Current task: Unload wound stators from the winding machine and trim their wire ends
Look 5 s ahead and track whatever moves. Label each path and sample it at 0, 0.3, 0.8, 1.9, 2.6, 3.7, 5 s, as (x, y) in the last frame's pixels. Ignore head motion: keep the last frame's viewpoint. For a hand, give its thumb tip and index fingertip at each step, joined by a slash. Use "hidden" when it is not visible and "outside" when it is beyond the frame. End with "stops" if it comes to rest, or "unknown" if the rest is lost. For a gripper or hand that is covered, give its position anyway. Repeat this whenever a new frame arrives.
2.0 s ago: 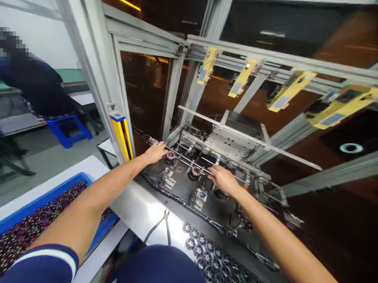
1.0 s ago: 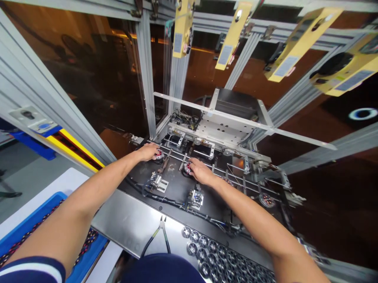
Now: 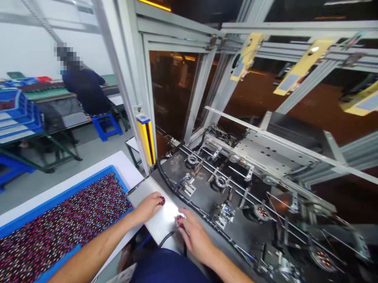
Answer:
red wound stator: (179, 221) (161, 210) stops
copper wound stator: (262, 212) (262, 212) (262, 212) (291, 236) (277, 270) (151, 212) (154, 210)
copper wound stator: (322, 258) (322, 258) (322, 258) (315, 259) (328, 263) (156, 221) (158, 220)
bare dark stator core: hidden hidden (209, 270) (209, 270) (209, 270) hidden (189, 256)
left hand: (164, 208)/(164, 204) (160, 211)/(160, 204) (230, 206)/(233, 199) (289, 246)/(289, 245) (264, 273)/(279, 267) (153, 214)/(152, 206) (192, 259)/(198, 252)
right hand: (184, 230)/(178, 227) (162, 214)/(156, 212) (301, 262)/(287, 244) (317, 268)/(316, 261) (323, 270)/(315, 262) (155, 226)/(154, 226) (190, 270)/(188, 252)

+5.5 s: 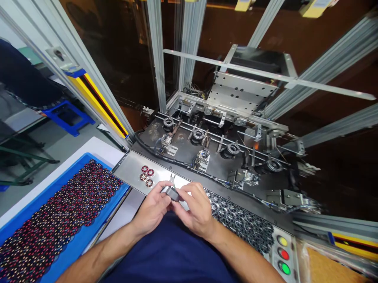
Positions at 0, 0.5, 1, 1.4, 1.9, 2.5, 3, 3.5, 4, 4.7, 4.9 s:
bare dark stator core: (172, 193) (176, 209) (170, 136) (170, 120) stops
bare dark stator core: hidden hidden hidden hidden hidden hidden (191, 183) (186, 195) (172, 199) (178, 210) (179, 202)
left hand: (169, 196)/(172, 185) (168, 216)/(178, 199) (139, 171)/(134, 163) (140, 171)/(133, 163) (141, 171)/(135, 163) (142, 170)/(136, 162) (136, 181)/(125, 170) (173, 200)/(172, 191) (168, 195)/(173, 188) (176, 219)/(180, 201) (176, 211)/(180, 195)
right hand: (175, 202)/(172, 191) (175, 211)/(173, 222) (168, 137)/(168, 143) (165, 121)/(167, 122) (166, 124)/(169, 124) (173, 130)/(167, 123) (191, 185)/(188, 181) (188, 197)/(186, 195) (172, 208)/(170, 197) (185, 215)/(177, 218) (185, 205)/(182, 211)

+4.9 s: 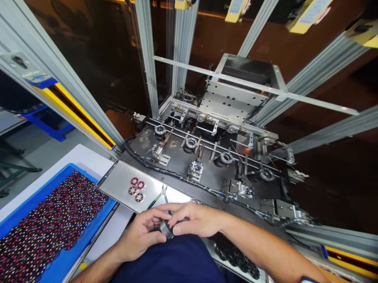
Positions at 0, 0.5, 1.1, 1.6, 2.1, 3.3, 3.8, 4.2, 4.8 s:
bare dark stator core: (167, 230) (192, 140) (191, 143) stops
bare dark stator core: hidden (199, 215) (199, 215) (199, 215) (199, 215) (187, 232) (194, 249) (232, 159) (226, 158)
bare dark stator core: hidden (201, 226) (201, 226) (201, 226) (201, 226) hidden hidden (201, 219) (191, 218)
left hand: (164, 239)/(169, 218) (169, 207)/(169, 196) (168, 204)/(169, 197) (168, 204)/(169, 198) (165, 211)/(168, 204) (189, 239)/(187, 225) (193, 258)/(205, 244) (194, 232)/(203, 225) (191, 224)/(190, 222)
right hand: (172, 235)/(170, 241) (193, 145)/(192, 150) (192, 142)/(192, 147) (188, 144)/(190, 146) (201, 152)/(191, 144) (196, 242)/(194, 224) (208, 259)/(200, 265) (236, 166)/(232, 172) (229, 159)/(227, 163)

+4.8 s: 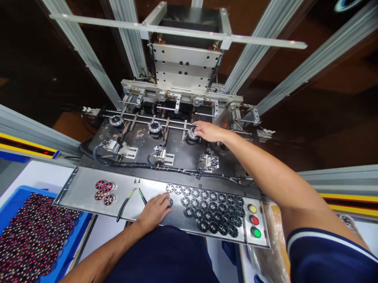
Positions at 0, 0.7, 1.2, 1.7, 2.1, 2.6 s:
bare dark stator core: (169, 202) (148, 200) (146, 205) (144, 206) (141, 207) (141, 227)
left hand: (170, 207)/(169, 206) (145, 201)/(148, 196) (143, 205)/(144, 200) (143, 208)/(142, 201) (140, 207)/(140, 202) (147, 236)/(137, 215)
right hand: (195, 133)/(195, 137) (195, 132)/(195, 137) (194, 134)/(193, 138) (195, 134)/(192, 134) (208, 140)/(192, 135) (145, 245)/(123, 220)

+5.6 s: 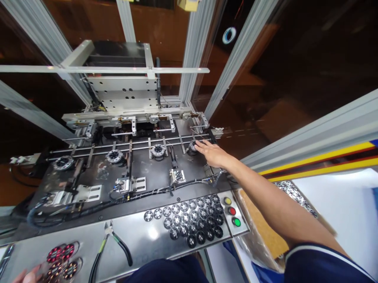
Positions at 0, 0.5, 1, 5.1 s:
right hand: (209, 158)/(193, 147) (183, 150)/(165, 146) (173, 154)/(157, 154) (233, 221)/(236, 212)

